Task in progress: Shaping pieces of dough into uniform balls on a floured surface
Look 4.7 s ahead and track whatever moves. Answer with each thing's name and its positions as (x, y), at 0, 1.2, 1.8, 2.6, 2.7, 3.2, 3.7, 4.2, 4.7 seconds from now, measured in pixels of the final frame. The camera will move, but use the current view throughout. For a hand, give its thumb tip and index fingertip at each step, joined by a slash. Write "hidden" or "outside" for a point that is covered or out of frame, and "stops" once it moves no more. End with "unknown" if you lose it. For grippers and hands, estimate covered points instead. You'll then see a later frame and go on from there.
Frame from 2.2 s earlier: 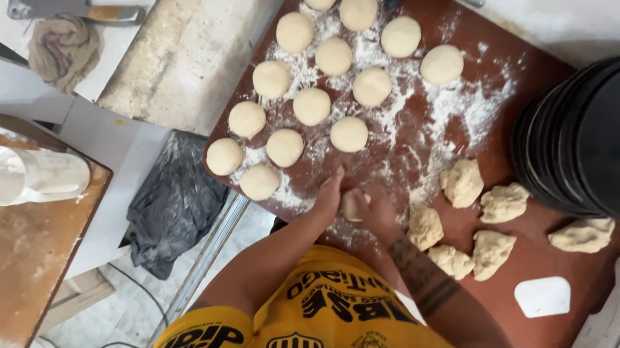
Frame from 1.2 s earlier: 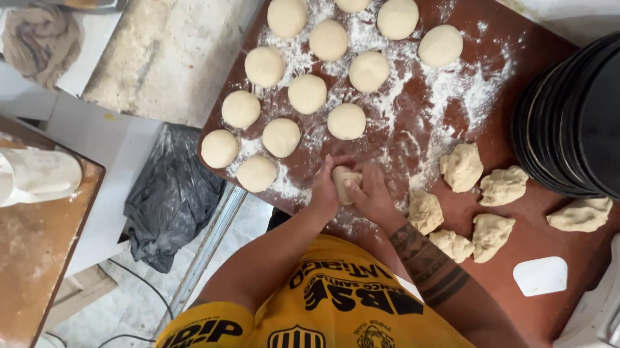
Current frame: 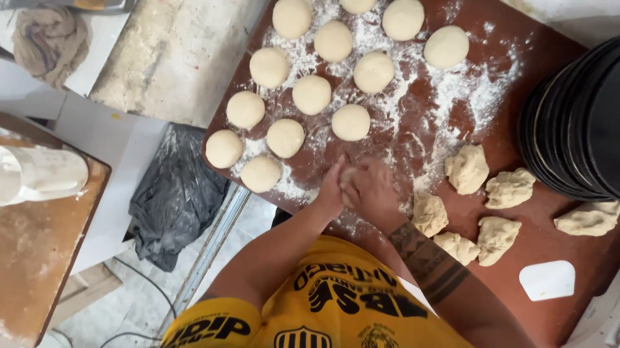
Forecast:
pale dough piece: (352, 185) (340, 178) (385, 164) (419, 98) stops
pale dough piece: (467, 169) (467, 169) (467, 169) (467, 169) (471, 163) (433, 161) (364, 176) (362, 209) (371, 216)
left hand: (344, 160)/(355, 162) (364, 165)/(345, 148) (366, 150)/(362, 149) (291, 195)/(288, 186) (283, 202)/(281, 195) (288, 218)/(287, 210) (368, 152)/(355, 157) (392, 176)/(384, 173) (369, 186)/(368, 184)
right hand: (346, 184)/(358, 180) (393, 197)/(384, 194) (376, 164)/(390, 152) (449, 110)/(462, 97) (457, 146)/(481, 135) (415, 154)/(427, 149) (385, 178)/(386, 166) (394, 186)/(396, 184) (370, 216)/(378, 212)

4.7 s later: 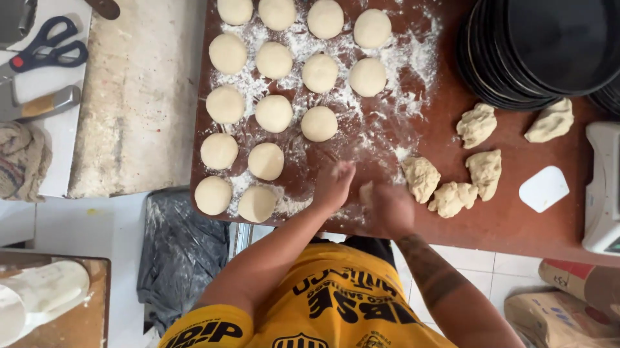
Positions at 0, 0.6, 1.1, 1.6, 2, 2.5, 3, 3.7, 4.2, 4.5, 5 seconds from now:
pale dough piece: (372, 196) (380, 187) (386, 180) (369, 175) (354, 198) (357, 205) (352, 202) (362, 198) (361, 197) (360, 190) (358, 193)
left hand: (359, 170)/(357, 169) (368, 161)/(363, 167) (386, 162)/(382, 163) (363, 149)/(364, 163) (340, 173)/(340, 177) (340, 166)/(355, 169) (342, 166)/(354, 172) (343, 165)/(368, 168) (348, 167)/(366, 167) (343, 161)/(369, 160) (351, 161)/(369, 166)
right hand: (371, 197)/(376, 190) (376, 187)/(384, 187) (386, 173)/(387, 167) (382, 171)/(379, 159) (359, 188)/(361, 190) (353, 192)/(358, 197) (350, 192)/(358, 192) (362, 186)/(372, 189) (360, 183)/(366, 188) (355, 177)/(365, 178) (357, 181)/(366, 187)

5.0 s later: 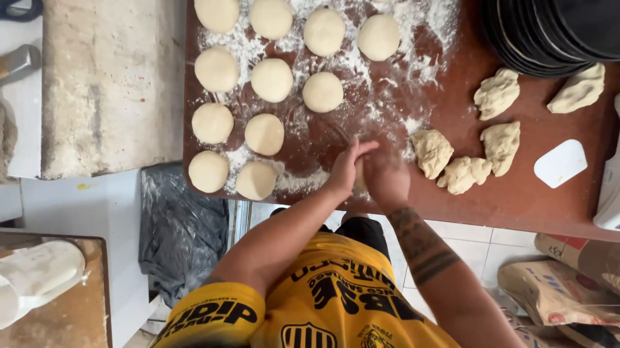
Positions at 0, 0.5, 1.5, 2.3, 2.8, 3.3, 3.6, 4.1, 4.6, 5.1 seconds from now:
pale dough piece: (365, 174) (356, 178) (355, 165) (348, 168) (352, 154) (375, 123) (373, 99) stops
pale dough piece: (431, 153) (431, 153) (431, 153) (431, 153) (431, 153) (431, 153) (431, 153) (423, 137) (394, 141) (384, 169)
left hand: (359, 139)/(378, 143) (335, 137)/(359, 140) (338, 134)/(361, 139) (336, 144)/(350, 141) (386, 144)/(370, 123) (399, 106)/(374, 104) (394, 85)/(369, 80) (354, 185)/(351, 181) (352, 174)/(352, 167) (399, 142)/(391, 165)
right hand: (364, 159)/(372, 165) (347, 162)/(359, 169) (345, 157)/(361, 158) (351, 154)/(354, 162) (413, 187)/(414, 178) (455, 180)/(452, 174) (469, 165)/(467, 158) (424, 124)/(432, 113) (385, 131)/(385, 123) (404, 158)/(396, 153)

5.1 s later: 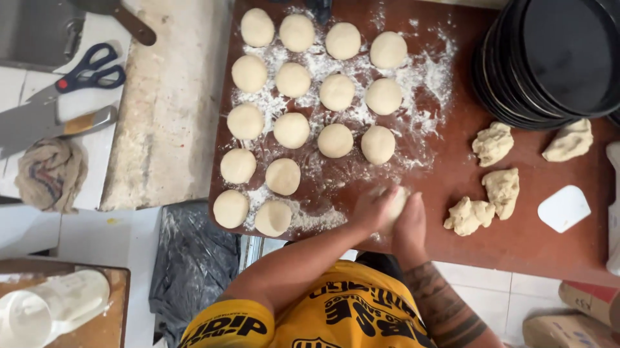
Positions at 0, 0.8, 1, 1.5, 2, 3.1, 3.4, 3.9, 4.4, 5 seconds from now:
pale dough piece: (392, 208) (378, 214) (386, 206) (384, 213) (390, 205) (395, 203) (380, 206) (384, 208) (382, 213) (379, 204)
left hand: (403, 183)/(398, 204) (381, 176)/(376, 175) (389, 179)/(386, 189) (397, 181)/(392, 184) (389, 173)/(387, 181) (400, 177)/(395, 186) (371, 179)/(377, 187) (378, 173)/(390, 173) (370, 172)/(391, 181) (375, 176)/(388, 180)
right hand: (409, 198)/(403, 193) (379, 209)/(380, 204) (401, 178)/(397, 181) (379, 200)/(386, 204) (393, 198)/(393, 198) (396, 193)/(400, 192) (389, 196)/(386, 198) (385, 197)/(389, 199) (379, 196)/(385, 198) (373, 205)/(389, 197)

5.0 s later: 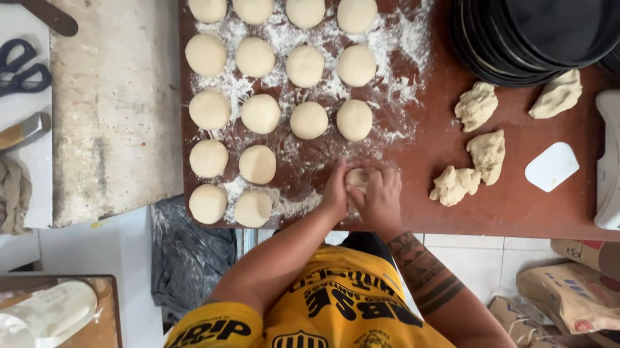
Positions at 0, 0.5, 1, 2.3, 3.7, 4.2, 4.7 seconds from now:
pale dough piece: (358, 183) (355, 189) (335, 192) (320, 187) (305, 175) (300, 169) (306, 165)
pale dough piece: (454, 185) (454, 185) (454, 185) (454, 185) (454, 185) (454, 178) (407, 126)
left hand: (347, 156)/(364, 158) (341, 159)/(357, 161) (316, 159)/(330, 158) (293, 162)/(303, 159) (318, 162)/(304, 158) (314, 179)/(304, 159) (332, 217)/(320, 206)
right hand: (350, 185)/(367, 176) (352, 175)/(353, 174) (328, 178)/(339, 180) (312, 181)/(324, 183) (397, 222)/(399, 220) (429, 181)/(454, 169) (394, 142)/(400, 130)

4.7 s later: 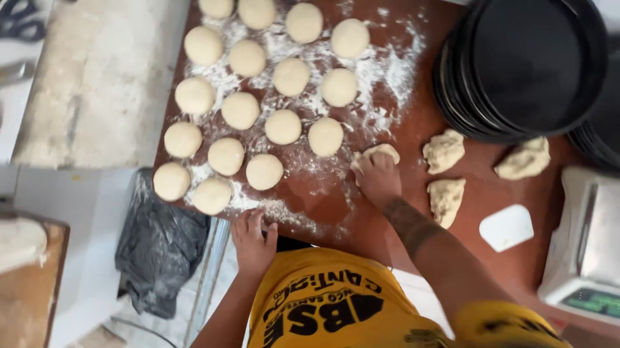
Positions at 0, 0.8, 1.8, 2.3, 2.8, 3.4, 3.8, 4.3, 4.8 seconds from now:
pale dough piece: (377, 159) (349, 190) (351, 192) (336, 184) (328, 180) (320, 184) (330, 190) (335, 197) (326, 193)
left hand: (275, 226)/(265, 213) (344, 172)/(343, 176) (315, 184)/(315, 184) (320, 167)/(329, 171) (307, 165)/(320, 169) (300, 169)/(314, 173) (316, 177)/(317, 180) (317, 175)/(317, 178) (300, 182)/(302, 183)
right hand: (357, 171)/(365, 161) (383, 176)/(365, 167) (340, 195)/(351, 188) (327, 182)/(327, 173) (335, 169)/(336, 152) (323, 175)/(323, 157) (323, 177)/(320, 170) (331, 190)/(337, 189) (321, 183)/(320, 180)

